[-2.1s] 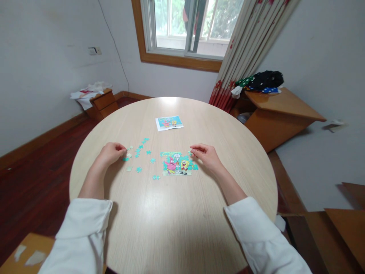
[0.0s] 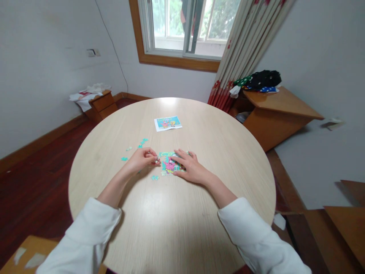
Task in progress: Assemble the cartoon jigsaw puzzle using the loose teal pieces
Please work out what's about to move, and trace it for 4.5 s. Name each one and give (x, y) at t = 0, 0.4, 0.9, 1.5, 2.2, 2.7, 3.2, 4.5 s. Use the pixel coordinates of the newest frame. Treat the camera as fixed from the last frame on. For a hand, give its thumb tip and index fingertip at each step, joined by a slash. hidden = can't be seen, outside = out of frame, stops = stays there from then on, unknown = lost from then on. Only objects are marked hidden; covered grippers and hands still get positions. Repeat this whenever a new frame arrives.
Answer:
pale green puzzle piece: (158, 161) (163, 165) (161, 171) stops
left hand: (162, 158)/(156, 158) (165, 164)/(161, 164) (164, 169)/(159, 169) (163, 170)/(161, 171) (162, 169)/(161, 170) (164, 170)/(156, 170) (160, 163)/(152, 166) (134, 149)/(131, 154)

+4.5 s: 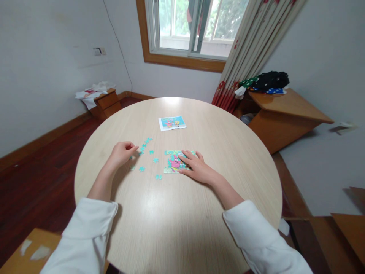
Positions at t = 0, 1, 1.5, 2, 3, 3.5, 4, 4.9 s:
teal puzzle piece: (159, 177) (159, 179) (158, 180) (178, 156) (180, 155) (171, 152) (168, 154) (168, 154)
left hand: (139, 147)/(135, 153) (142, 147)/(139, 152) (142, 147)/(139, 153) (142, 148)/(139, 153) (165, 155)/(166, 157) (163, 159)/(168, 162) (161, 168)/(169, 171) (166, 172)/(172, 173)
right hand: (180, 170)/(177, 157) (157, 182)/(157, 178) (157, 184)/(156, 183) (181, 157)/(175, 157) (179, 155)/(180, 155) (174, 152)/(169, 152) (170, 153)/(166, 154) (170, 154)/(167, 153)

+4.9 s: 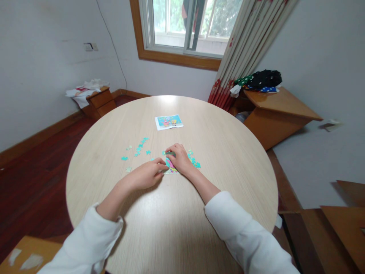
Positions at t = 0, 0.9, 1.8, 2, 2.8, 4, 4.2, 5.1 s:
pale green puzzle piece: hidden (129, 148) (129, 148) (129, 148) (128, 148) (170, 163) (174, 165) (197, 168)
left hand: (163, 173)/(169, 175) (134, 145)/(129, 153) (126, 146)/(128, 146) (120, 144)/(122, 145) (129, 149)/(129, 148) (174, 166)/(168, 163) (174, 165)/(168, 163) (174, 170)/(178, 168)
right hand: (167, 155)/(164, 154) (176, 146)/(176, 145) (176, 146)/(176, 144) (176, 146)/(176, 144) (185, 142)/(186, 141) (171, 169)/(168, 164) (173, 168)/(170, 165) (195, 167)/(194, 165)

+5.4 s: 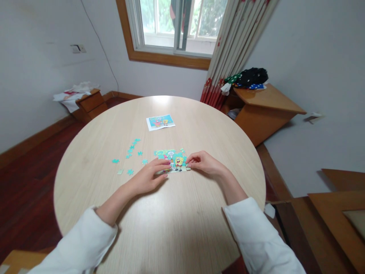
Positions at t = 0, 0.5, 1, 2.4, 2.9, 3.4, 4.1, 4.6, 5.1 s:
left hand: (167, 175)/(174, 169) (166, 181)/(173, 174) (165, 181)/(174, 174) (166, 180)/(174, 174) (166, 180)/(174, 174) (165, 180)/(174, 174) (139, 149)/(139, 154) (126, 151)/(125, 152) (144, 162)/(146, 161)

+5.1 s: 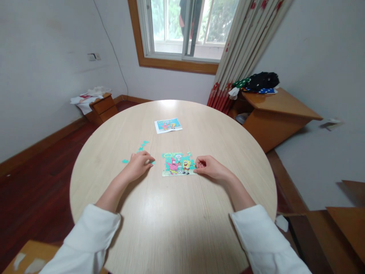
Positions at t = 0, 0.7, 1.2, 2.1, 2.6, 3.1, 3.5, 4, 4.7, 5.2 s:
teal puzzle piece: (153, 163) (153, 163) (153, 163) (156, 161) (161, 161) (162, 161) (163, 161) (157, 161) (128, 152) (130, 154)
left hand: (152, 164)/(154, 163) (150, 165)/(153, 164) (152, 165)/(153, 164) (157, 163)/(158, 162) (159, 162)/(163, 159) (160, 163)/(164, 160) (163, 163)/(163, 160) (155, 161)/(156, 164) (126, 151)/(127, 152) (126, 154)/(125, 155)
right hand: (193, 172)/(200, 170) (194, 172)/(200, 170) (194, 171)/(199, 170) (193, 164)/(198, 164) (195, 153)/(189, 150) (191, 155)/(187, 152) (195, 151)/(192, 149) (192, 153)/(188, 151) (195, 152)/(191, 150) (195, 153)/(190, 151)

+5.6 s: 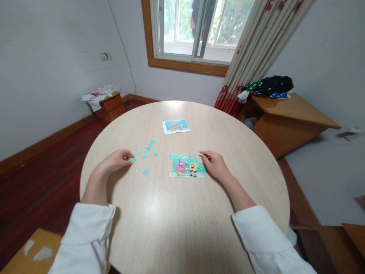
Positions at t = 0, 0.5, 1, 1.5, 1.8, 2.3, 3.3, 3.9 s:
left hand: (135, 162)/(134, 159) (136, 160)/(133, 161) (148, 170)/(144, 168) (142, 153)/(141, 157) (133, 151)/(137, 150) (140, 156)/(147, 153) (150, 151)/(149, 150) (148, 152)/(150, 151)

